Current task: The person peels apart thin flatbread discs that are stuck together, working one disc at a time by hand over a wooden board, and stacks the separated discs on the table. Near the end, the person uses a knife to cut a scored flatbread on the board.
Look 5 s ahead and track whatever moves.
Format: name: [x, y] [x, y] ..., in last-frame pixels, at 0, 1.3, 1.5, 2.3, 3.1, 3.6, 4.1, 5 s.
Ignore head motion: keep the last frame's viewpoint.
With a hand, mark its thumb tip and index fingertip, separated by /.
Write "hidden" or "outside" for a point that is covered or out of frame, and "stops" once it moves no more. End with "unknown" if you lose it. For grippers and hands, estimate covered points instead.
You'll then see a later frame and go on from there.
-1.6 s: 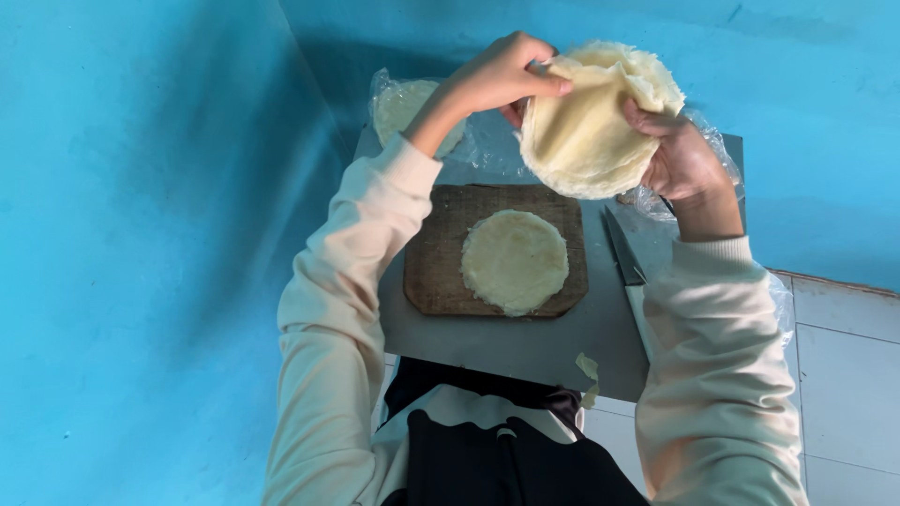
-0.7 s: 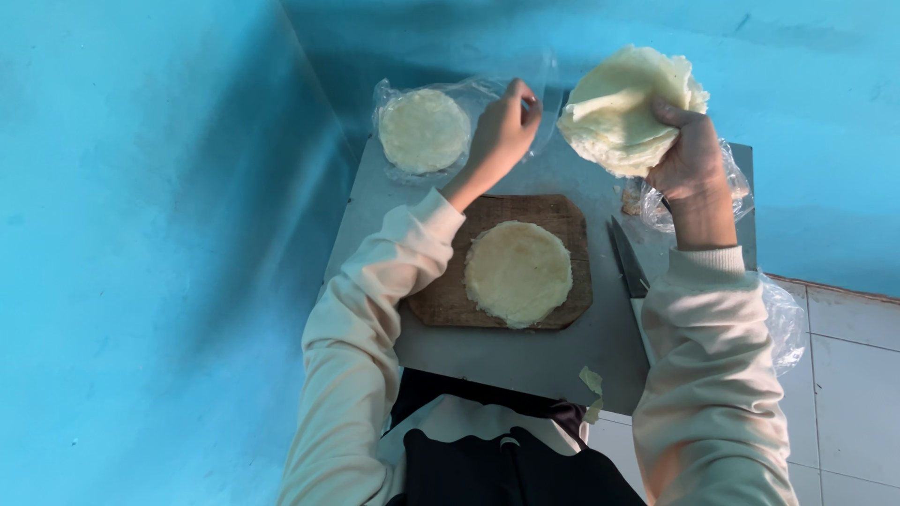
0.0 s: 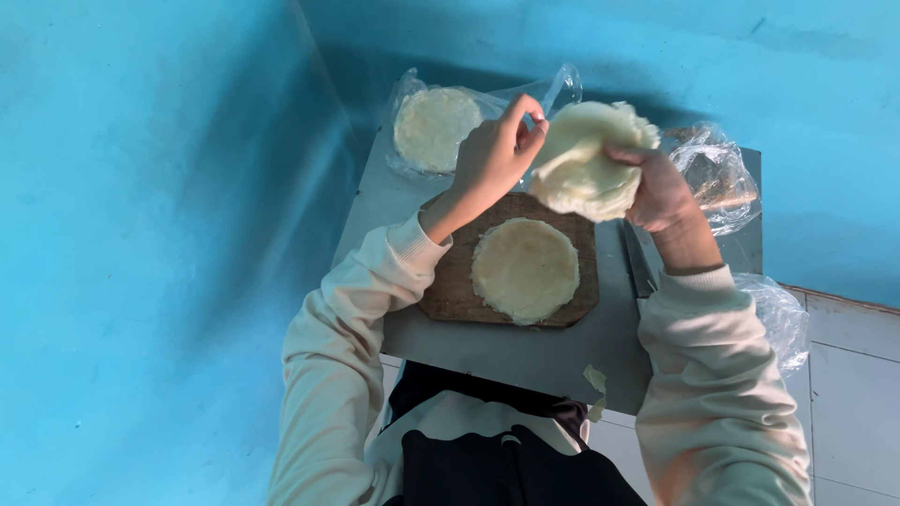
thick stack of flatbread discs: [591, 159] [455, 149] [451, 148] [458, 146] [442, 135] stops
long clear plastic bag: [475, 121] [501, 143] [498, 139] [497, 133] [512, 129] [493, 115] stops
knife with a pale handle: [640, 281] [640, 281] [640, 281] [640, 281] [640, 281] [640, 281] [640, 281] [641, 300]
left hand: [543, 126]/[534, 119] [594, 193]/[595, 182] [596, 192]/[597, 181] [584, 169]/[579, 156] [527, 185]/[543, 114] [506, 128]/[508, 113] [527, 244]/[525, 197] [523, 237]/[521, 220]
right hand: [613, 143]/[591, 132] [485, 142]/[470, 124] [485, 141]/[470, 121] [492, 137]/[481, 107] [573, 117]/[554, 88] [566, 173]/[558, 158] [571, 257]/[571, 223] [627, 313]/[657, 326]

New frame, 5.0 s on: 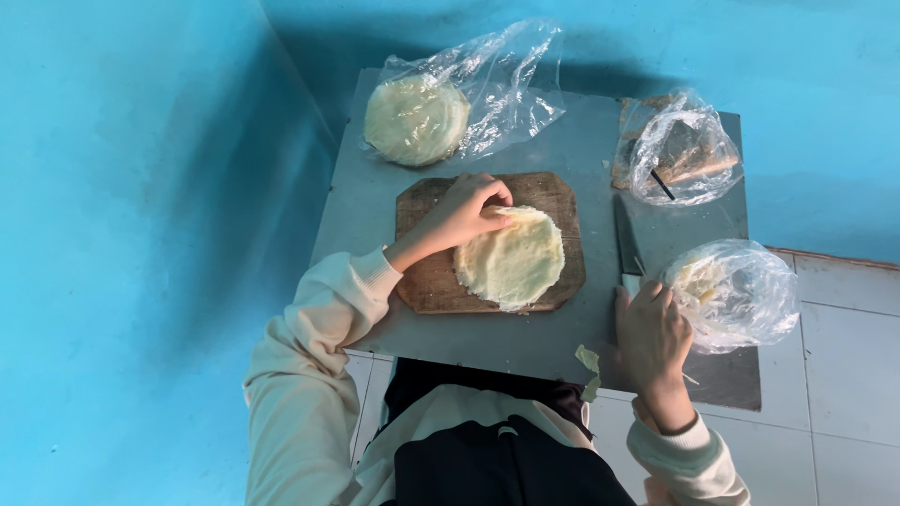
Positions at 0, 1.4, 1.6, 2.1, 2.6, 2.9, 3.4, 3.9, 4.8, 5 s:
knife with a pale handle: [630, 274] [529, 313] [529, 308] [527, 302] [528, 302] [525, 301] [527, 297] [527, 293] [521, 277] [523, 289]
left hand: [510, 220]/[506, 203] [498, 282]/[489, 243] [504, 298]/[495, 256] [510, 287]/[495, 245] [511, 288]/[497, 248] [508, 291]/[495, 247] [505, 279]/[492, 238] stops
right hand: [619, 288]/[650, 299] [527, 344]/[541, 327] [531, 346]/[546, 299] [535, 347]/[532, 294] [535, 348]/[535, 293] [532, 346]/[532, 293] [534, 341]/[534, 284] [536, 338]/[535, 284] [523, 312]/[523, 264] [527, 321]/[528, 273]

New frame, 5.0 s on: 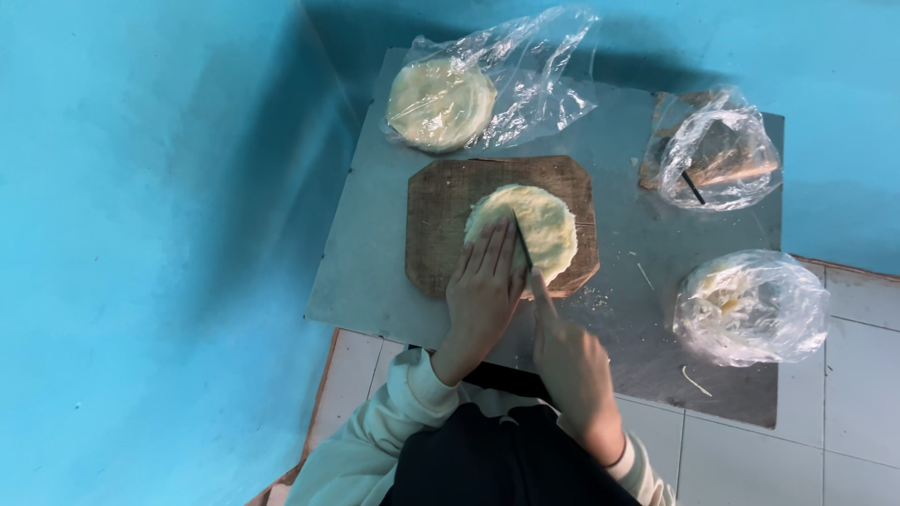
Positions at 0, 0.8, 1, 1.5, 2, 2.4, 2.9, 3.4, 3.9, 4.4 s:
knife with a pale handle: [537, 284] [537, 281] [538, 282] [534, 272] [533, 271] [532, 257] [532, 258] [534, 260] [580, 260] [632, 247]
left hand: [521, 267]/[509, 226] [496, 244]/[487, 206] [517, 240]/[505, 204] [517, 253]/[501, 212] [518, 253]/[500, 209] [517, 240]/[501, 204] [517, 247]/[504, 207] [518, 244]/[503, 206] [514, 233]/[503, 201] [497, 224]/[468, 190]
right hand: [539, 314]/[543, 266] [537, 313]/[538, 267] [538, 314]/[538, 269] [536, 307]/[538, 256] [535, 295]/[531, 248] [533, 280]/[530, 233] [529, 279]/[529, 233] [531, 288]/[532, 239] [563, 285]/[572, 267] [617, 266]/[644, 262]

